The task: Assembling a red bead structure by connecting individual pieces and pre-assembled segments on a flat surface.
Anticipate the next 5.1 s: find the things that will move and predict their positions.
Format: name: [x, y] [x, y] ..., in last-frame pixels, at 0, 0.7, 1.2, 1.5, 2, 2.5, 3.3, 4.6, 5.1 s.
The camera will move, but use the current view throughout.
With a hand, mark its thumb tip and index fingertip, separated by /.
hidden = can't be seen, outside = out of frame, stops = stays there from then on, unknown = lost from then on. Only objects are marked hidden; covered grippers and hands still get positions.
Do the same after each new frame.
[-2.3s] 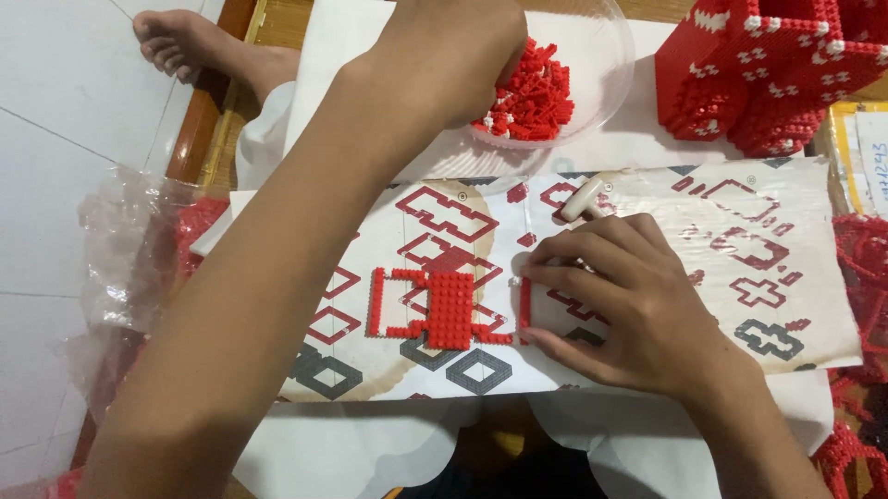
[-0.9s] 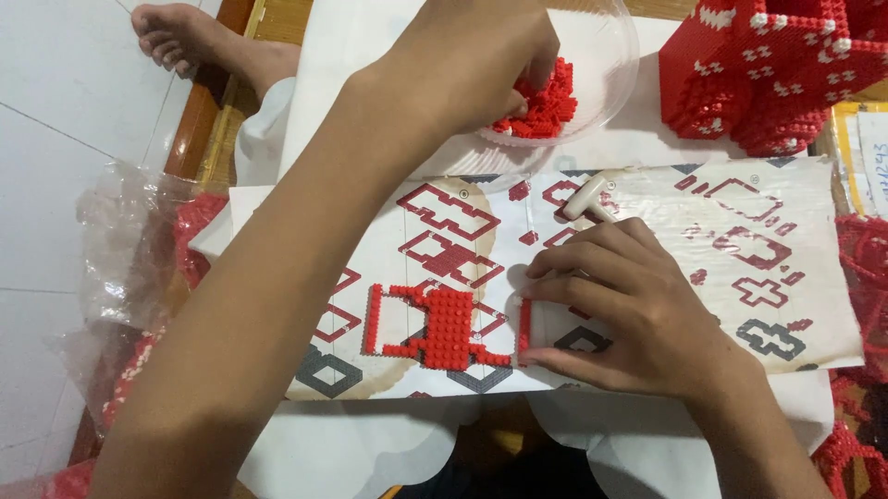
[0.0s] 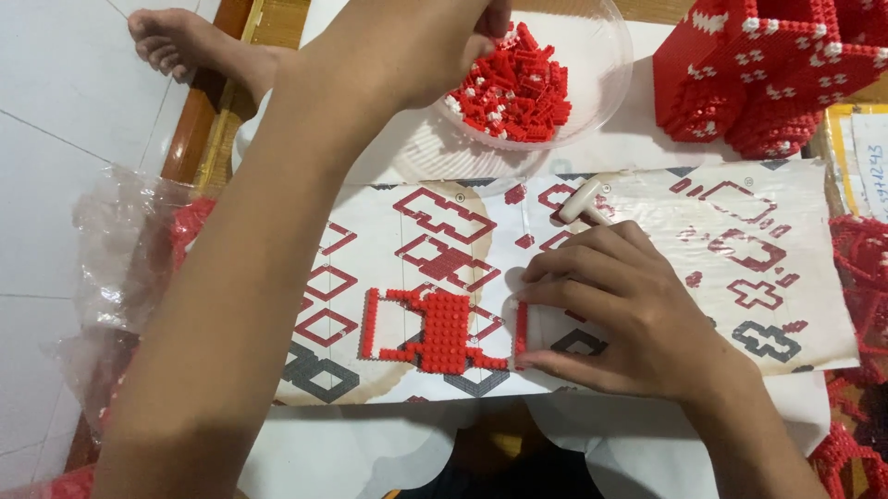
flat red bead frame structure: [444, 333] [442, 332] [446, 330] [444, 330] [442, 327] [470, 342] [482, 346] [449, 304] [449, 305]
left hand: [481, 45]/[490, 39] [448, 71]/[470, 66] unknown
right hand: [514, 363]/[524, 302] [514, 366]/[523, 302] [517, 358]/[522, 296] [515, 353]/[523, 294] [513, 351]/[521, 296] [513, 348]/[527, 289] [514, 346]/[524, 292] [521, 338]/[532, 283] [520, 337]/[529, 281]

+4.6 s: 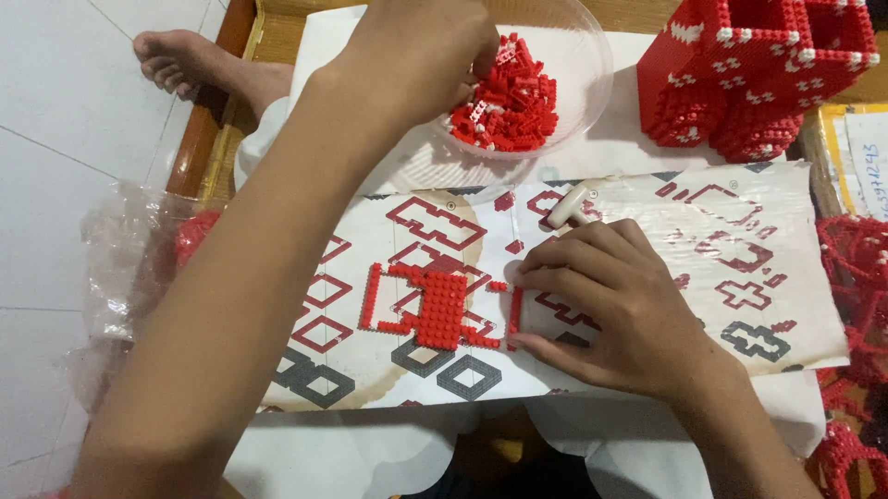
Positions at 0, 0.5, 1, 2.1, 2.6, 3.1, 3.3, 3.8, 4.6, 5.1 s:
flat red bead frame structure: [440, 309] [440, 310] [440, 310] [449, 315] [454, 333] stops

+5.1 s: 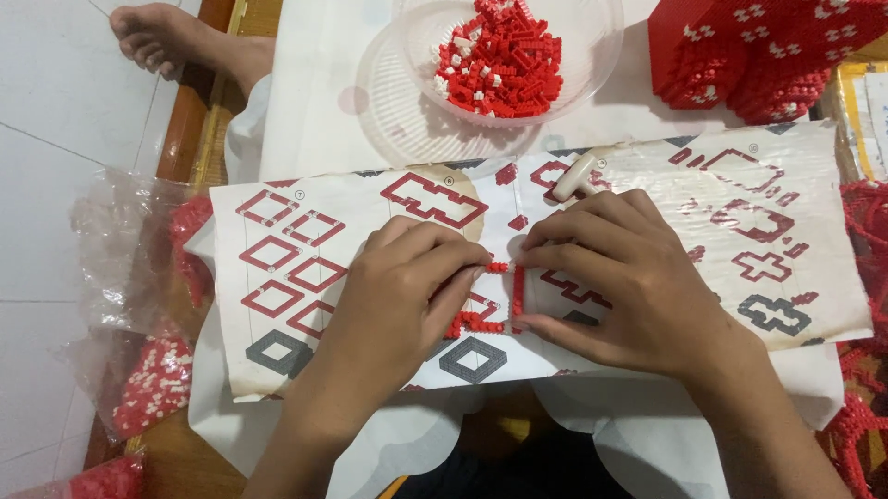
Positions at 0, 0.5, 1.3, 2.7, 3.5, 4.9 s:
flat red bead frame structure: [458, 322] [482, 322] [489, 326] [449, 317] [451, 318] [441, 228]
left hand: [477, 271]/[487, 261] [454, 274]/[477, 283] [474, 265]/[498, 264] [452, 359]/[419, 278] [485, 360]/[458, 267] [424, 269]/[450, 221]
right hand: [511, 322]/[523, 266] [510, 326]/[520, 267] [514, 322]/[518, 272] [517, 324]/[509, 275] [559, 235]/[562, 212] [473, 39]/[457, 42]

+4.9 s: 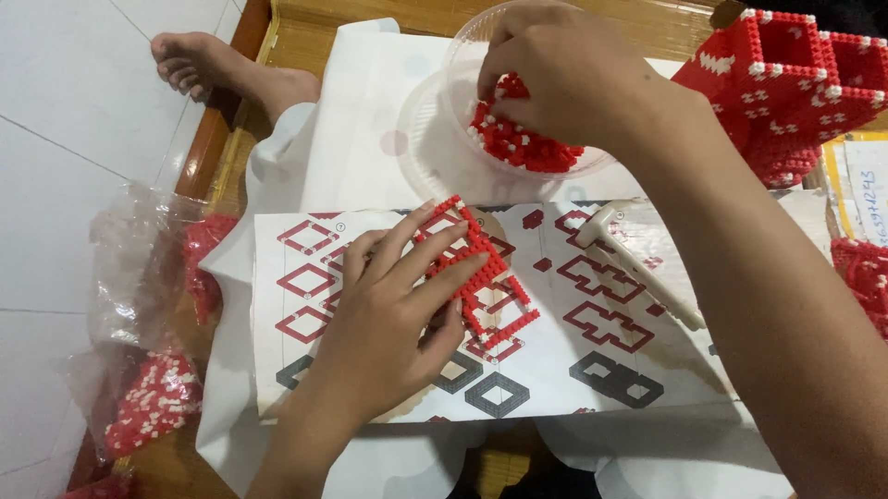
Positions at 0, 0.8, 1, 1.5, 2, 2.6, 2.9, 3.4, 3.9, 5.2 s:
flat red bead frame structure: [475, 266] [469, 246] stops
left hand: [456, 304]/[484, 261] [452, 277]/[461, 231] stops
right hand: [505, 95]/[488, 95] [504, 134]/[485, 131] [525, 89]/[519, 86] [509, 124]/[501, 121] [532, 154]/[506, 128] [532, 77]/[510, 59] [537, 95]/[521, 71] [550, 136]/[530, 85] [526, 92]/[517, 75] [551, 105]/[543, 93]

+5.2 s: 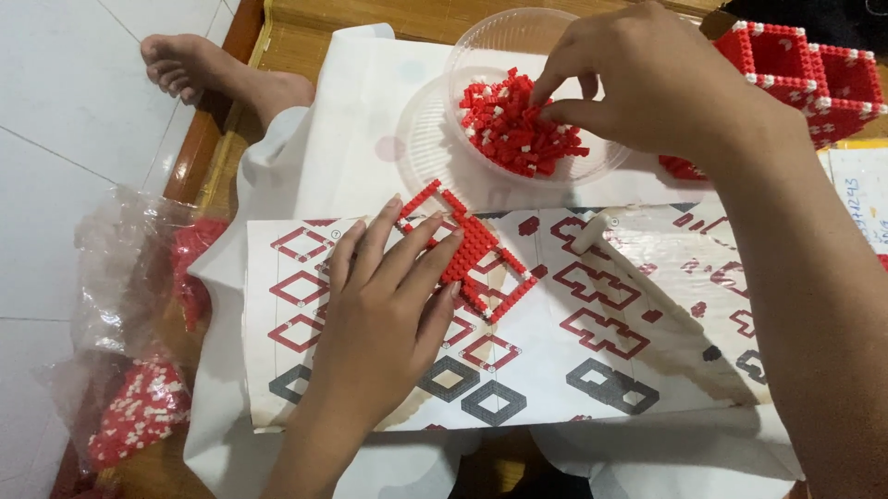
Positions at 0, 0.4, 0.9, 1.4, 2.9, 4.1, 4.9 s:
flat red bead frame structure: [469, 249] [469, 259] [472, 316] [472, 322] [473, 329] [478, 337] [477, 338]
left hand: [452, 285]/[459, 234] [456, 297]/[453, 247] [494, 356]/[459, 290] [502, 357]/[476, 288] [511, 363]/[489, 281] [508, 366]/[485, 299] [503, 366]/[482, 296]
right hand: [550, 112]/[542, 100] [569, 198]/[566, 209] [525, 322]/[527, 317] [513, 331]/[511, 314] [529, 310]/[515, 290] [515, 304]/[505, 299] [512, 298]/[504, 293]

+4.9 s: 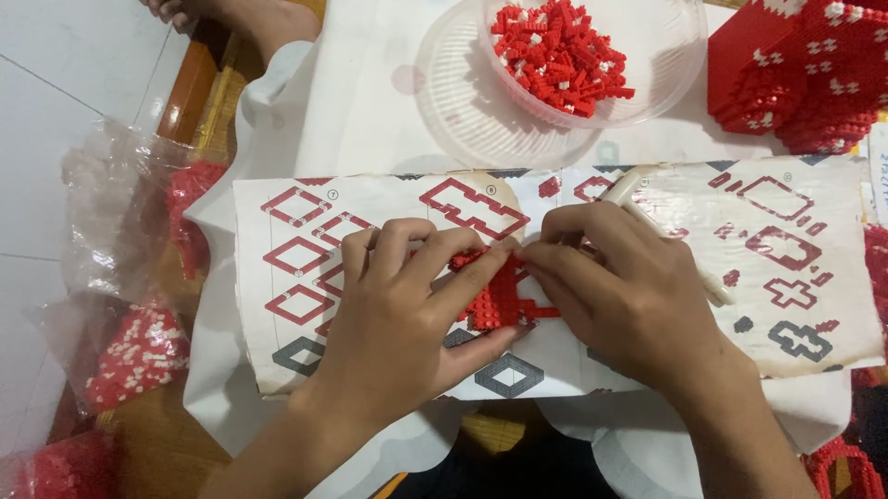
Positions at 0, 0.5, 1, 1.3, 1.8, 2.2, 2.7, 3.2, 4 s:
flat red bead frame structure: [494, 294] [493, 293] [482, 290] [504, 288] [490, 296] [478, 282] [483, 290] [512, 245] [515, 258]
small white plastic hammer: [662, 233] [662, 233] [662, 233] [662, 233] [662, 233] [662, 233] [662, 233] [628, 211] [555, 226]
left hand: [520, 325]/[503, 249] [522, 327]/[495, 260] [494, 319]/[504, 252] [509, 296]/[514, 269] [487, 291]/[499, 286] [485, 307]/[498, 292] [500, 334]/[510, 274] [511, 295]/[500, 210] [512, 299]/[504, 219]
right hand: [535, 253]/[528, 246] [528, 253]/[526, 253] [545, 278]/[532, 242] [543, 285]/[542, 266] [529, 303]/[534, 290] [528, 302]/[527, 289] [582, 261]/[580, 242] [614, 215]/[614, 173] [573, 229]/[563, 223]

